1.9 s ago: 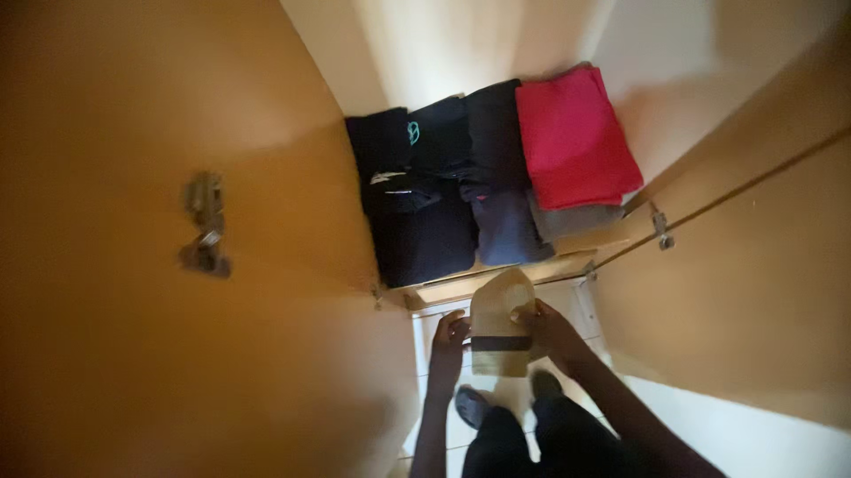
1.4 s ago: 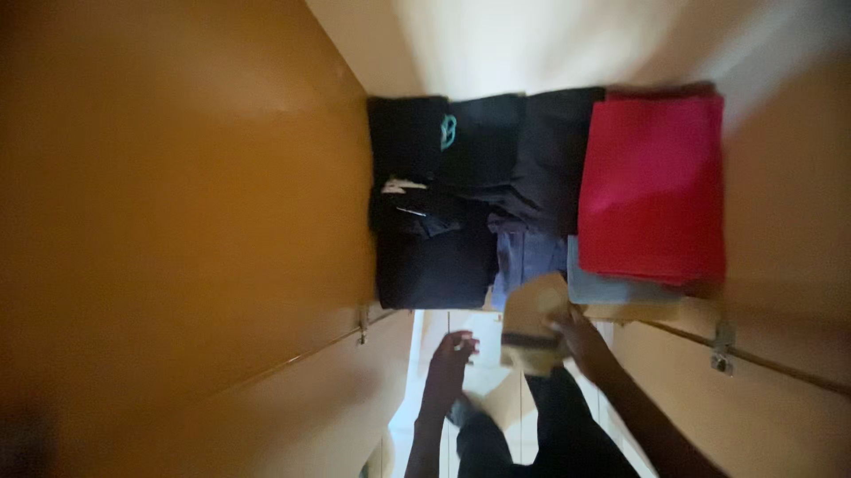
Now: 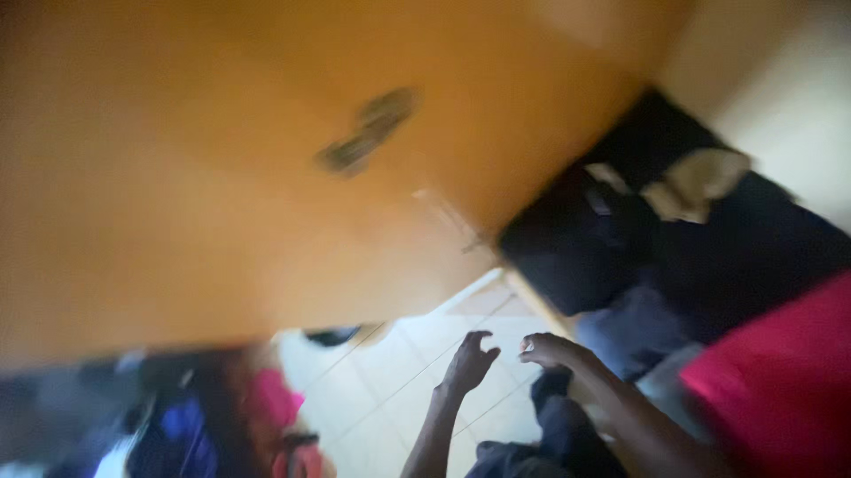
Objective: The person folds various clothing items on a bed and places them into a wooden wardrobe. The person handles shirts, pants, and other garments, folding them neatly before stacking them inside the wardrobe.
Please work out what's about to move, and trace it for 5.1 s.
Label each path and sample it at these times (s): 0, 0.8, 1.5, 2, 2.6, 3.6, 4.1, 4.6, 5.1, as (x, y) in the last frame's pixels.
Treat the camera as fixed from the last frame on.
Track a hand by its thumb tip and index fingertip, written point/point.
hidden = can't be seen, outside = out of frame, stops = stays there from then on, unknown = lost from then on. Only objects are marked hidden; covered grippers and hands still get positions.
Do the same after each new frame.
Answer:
left hand: (495, 353)/(487, 337) outside outside outside outside outside outside outside outside
right hand: (518, 363)/(518, 352) outside outside outside outside outside outside outside outside

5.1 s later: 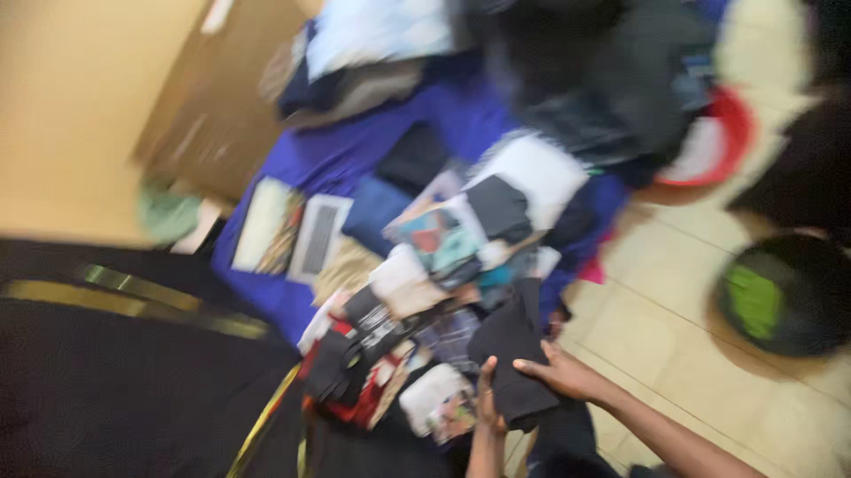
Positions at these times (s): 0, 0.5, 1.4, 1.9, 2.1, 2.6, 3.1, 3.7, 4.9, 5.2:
folded black garment: (513, 356) outside outside outside outside outside outside stops
left hand: (487, 360)/(512, 352) outside outside outside outside outside outside outside outside (414, 477)/(429, 462)
right hand: (516, 362)/(514, 347) outside outside outside outside outside outside outside (668, 453)/(613, 464) (576, 368)/(543, 382)

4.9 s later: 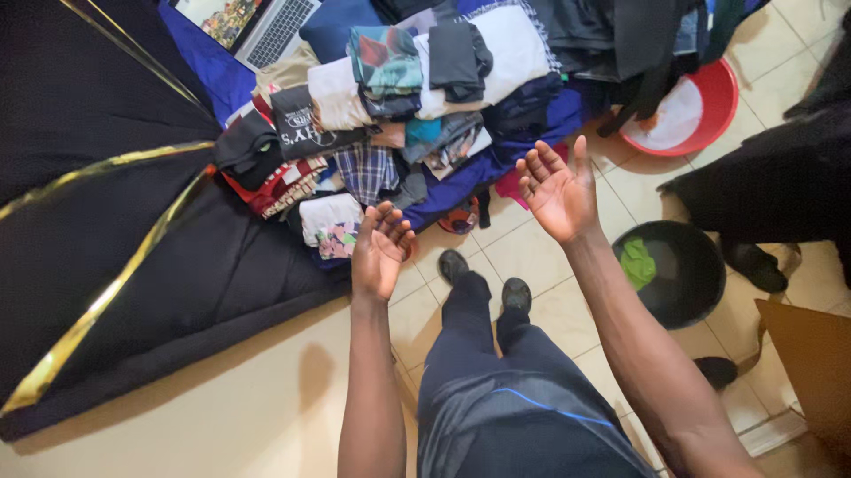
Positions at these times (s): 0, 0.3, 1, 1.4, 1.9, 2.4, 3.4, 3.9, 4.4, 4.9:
folded dark grey garment: (459, 60) (459, 60) (459, 60) (444, 57) (443, 57) (462, 75) (585, 292) outside outside outside
left hand: (367, 213)/(387, 207) (372, 157)/(388, 156) (417, 59)/(423, 65) (441, 48)/(436, 50) (448, 72)/(444, 57) (433, 67)/(435, 72) (586, 288)/(603, 287) outside outside outside
right hand: (586, 139)/(542, 145) (540, 105)/(508, 115) (492, 45)/(483, 60) (471, 49)/(471, 58) (442, 45)/(444, 59) (469, 63)/(461, 76) (603, 304)/(599, 290) outside outside outside

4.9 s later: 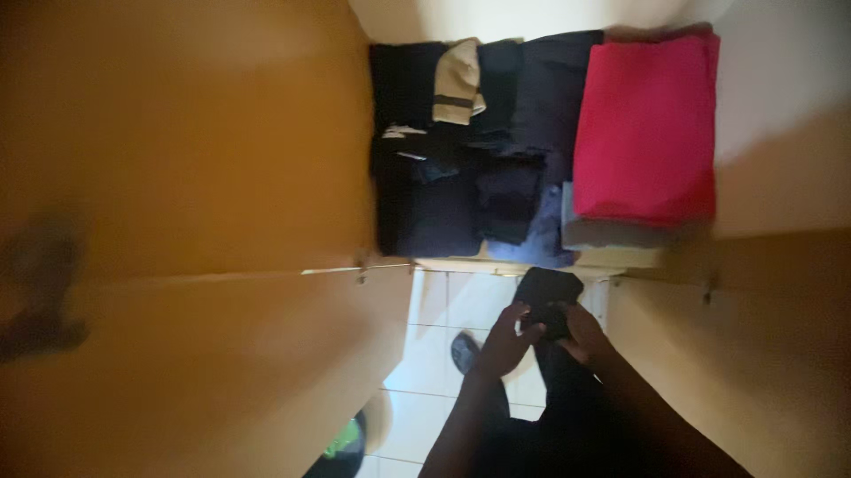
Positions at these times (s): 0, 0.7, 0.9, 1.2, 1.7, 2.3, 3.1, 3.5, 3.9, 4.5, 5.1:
folded dark grey garment: (547, 300) (562, 181) (560, 187) (537, 209) hidden hidden hidden hidden hidden hidden hidden
left hand: (541, 329)/(527, 305) (566, 232)/(545, 214) (554, 247)/(539, 234) (514, 299)/(501, 290) outside outside outside outside outside outside outside
right hand: (556, 340)/(553, 307) (571, 210)/(588, 176) (550, 209)/(550, 182) (519, 226)/(522, 216) outside outside outside outside outside outside outside

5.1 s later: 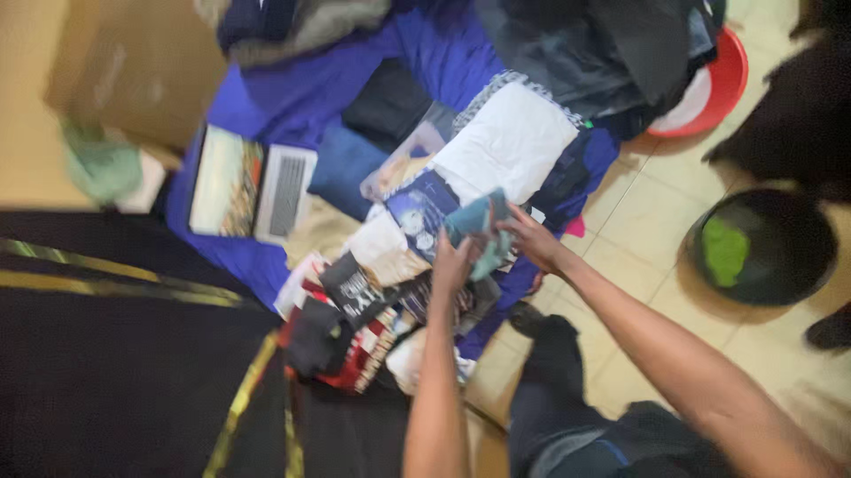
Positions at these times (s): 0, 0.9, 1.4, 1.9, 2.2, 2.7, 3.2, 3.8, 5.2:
teal and red patterned garment: (480, 232) outside outside outside outside outside outside outside outside
left hand: (468, 238)/(463, 226) outside outside outside outside outside outside outside outside
right hand: (500, 221)/(497, 207) outside outside outside outside outside outside outside outside

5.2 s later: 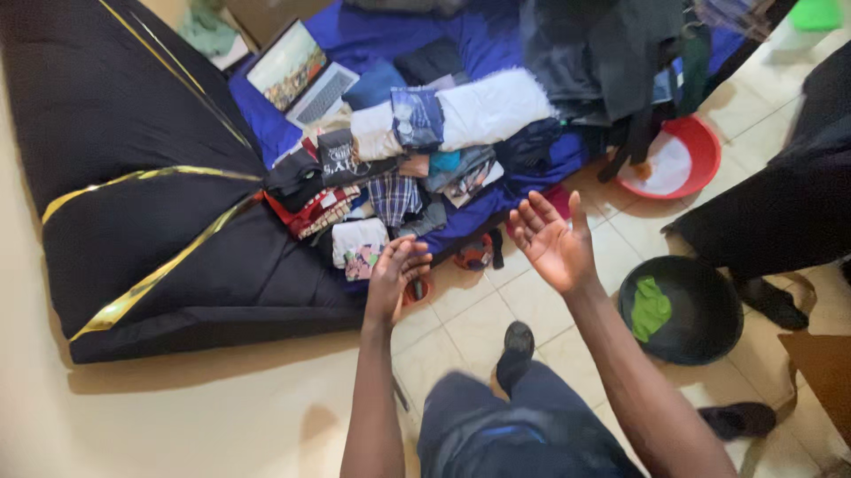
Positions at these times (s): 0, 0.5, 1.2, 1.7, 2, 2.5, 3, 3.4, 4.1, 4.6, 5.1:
purple anime print shirt: (418, 117) (418, 117) (408, 93) (408, 106) (433, 118) (483, 169) (498, 365) outside outside outside outside
left hand: (404, 245)/(413, 237) (370, 156)/(380, 154) (381, 38)/(372, 43) (397, 57)/(394, 55) (414, 62)/(415, 60) (473, 107)/(482, 114) (504, 321)/(523, 330) (524, 476)/outside outside outside outside
right hand: (581, 189)/(536, 190) (492, 114)/(463, 122) (387, 45)/(404, 49) (389, 73)/(398, 73) (436, 82)/(443, 91) (485, 119)/(494, 124) (481, 362)/(505, 372) outside outside outside outside

